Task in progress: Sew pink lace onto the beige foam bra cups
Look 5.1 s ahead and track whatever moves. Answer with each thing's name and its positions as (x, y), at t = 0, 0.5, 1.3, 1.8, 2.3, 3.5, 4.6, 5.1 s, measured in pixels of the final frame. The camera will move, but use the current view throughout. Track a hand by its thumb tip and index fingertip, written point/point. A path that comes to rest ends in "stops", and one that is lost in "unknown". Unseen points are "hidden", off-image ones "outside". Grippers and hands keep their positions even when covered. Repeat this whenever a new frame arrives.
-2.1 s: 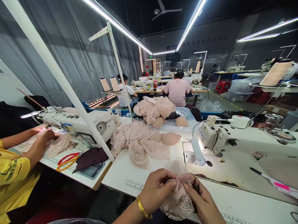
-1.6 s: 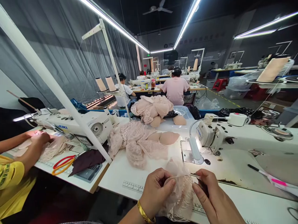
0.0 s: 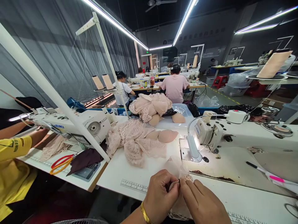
black thread snips: (183, 185) (181, 185) (194, 186) (185, 185) (185, 184) (183, 182) (203, 177) (226, 172)
left hand: (175, 184)/(179, 189) (176, 185)/(180, 189) (175, 179)/(173, 183) (176, 179)/(176, 183) (176, 179)/(178, 183) (175, 179)/(177, 184) (173, 181)/(176, 185) (172, 177)/(174, 183)
right hand: (189, 194)/(179, 181) (186, 190)/(180, 181) (189, 182)/(187, 176) (185, 186)/(181, 178) (185, 186)/(182, 176) (185, 189)/(181, 178) (200, 174)/(200, 167) (189, 182)/(188, 178)

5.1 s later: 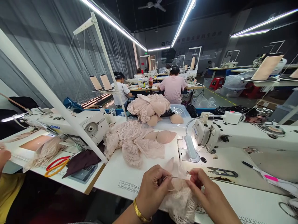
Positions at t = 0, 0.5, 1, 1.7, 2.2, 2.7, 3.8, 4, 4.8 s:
beige foam bra cup with pink lace: (180, 196) (176, 202) (176, 202) (176, 200) (176, 204) (176, 203) (174, 199) (175, 200) (169, 207)
left hand: (170, 178)/(172, 183) (173, 188)/(175, 188) (171, 188)/(175, 191) (170, 187)/(171, 191) (173, 186)/(170, 190) (174, 187)/(172, 191) (172, 184)/(166, 187) (174, 187)/(171, 192) (179, 190)/(173, 183)
right hand: (187, 182)/(187, 178) (182, 187)/(188, 195) (184, 187)/(191, 196) (193, 183)/(193, 189) (185, 182)/(186, 192) (180, 188)/(181, 195) (185, 180)/(188, 192) (188, 178)/(188, 187) (200, 188)/(199, 202)

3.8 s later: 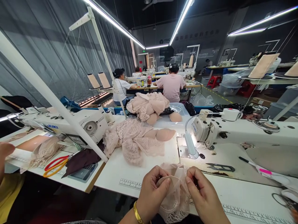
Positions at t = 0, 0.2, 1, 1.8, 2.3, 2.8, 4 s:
beige foam bra cup with pink lace: (175, 194) (176, 195) (171, 202) (182, 212) (177, 207) (177, 208) (177, 197)
left hand: (172, 180)/(167, 183) (175, 183)/(172, 187) (179, 185)/(173, 179) (189, 195)/(183, 194) (183, 193)/(173, 182) (183, 187)/(174, 187) (175, 175)/(170, 167)
right hand: (186, 176)/(188, 187) (188, 174)/(188, 183) (199, 183)/(199, 197) (203, 179)/(204, 193) (203, 182)/(204, 196) (199, 188)/(200, 202) (182, 181)/(180, 184)

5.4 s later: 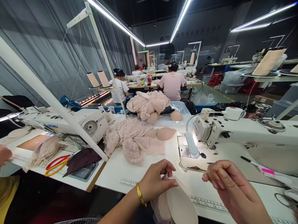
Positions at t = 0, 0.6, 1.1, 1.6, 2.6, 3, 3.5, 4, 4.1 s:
beige foam bra cup with pink lace: (177, 205) (174, 169) (175, 186) (175, 179) (158, 141) (179, 191) (190, 168) (193, 165) (194, 166)
left hand: (178, 186)/(174, 172) (172, 176)/(168, 172) (177, 180)/(176, 186) (173, 188)/(176, 168) (160, 147)/(163, 138) (172, 198)/(169, 198) (182, 173)/(183, 173) (187, 175)/(185, 173) (187, 174)/(185, 173)
right hand: (219, 170)/(215, 178) (187, 170)/(182, 172) (187, 200)/(177, 202) unknown

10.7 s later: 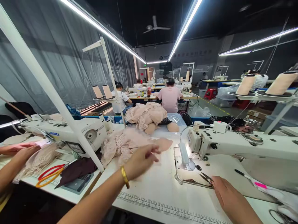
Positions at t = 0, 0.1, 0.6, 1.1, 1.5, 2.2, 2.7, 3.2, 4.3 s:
black thread snips: (208, 179) (198, 183) (179, 186) (241, 190) stops
sheer pink lace piece: (137, 142) (149, 193) (153, 207) (166, 183) (166, 190) (175, 195) (177, 200) (181, 209) (177, 205)
left hand: (163, 167)/(164, 157) (168, 182)/(169, 167) (175, 200)/(175, 174) (169, 185)/(166, 178) (162, 185)/(162, 188) (165, 192)/(164, 192) (163, 187)/(163, 184) (168, 202)/(165, 194) (168, 189)/(160, 191)
right hand: (214, 183)/(210, 181) (203, 189)/(200, 186) (186, 191)/(189, 195) (195, 190)/(191, 180) (172, 181)/(164, 173) (178, 182)/(174, 180) (183, 178)/(180, 176) (178, 187)/(180, 196) (173, 180)/(172, 184)

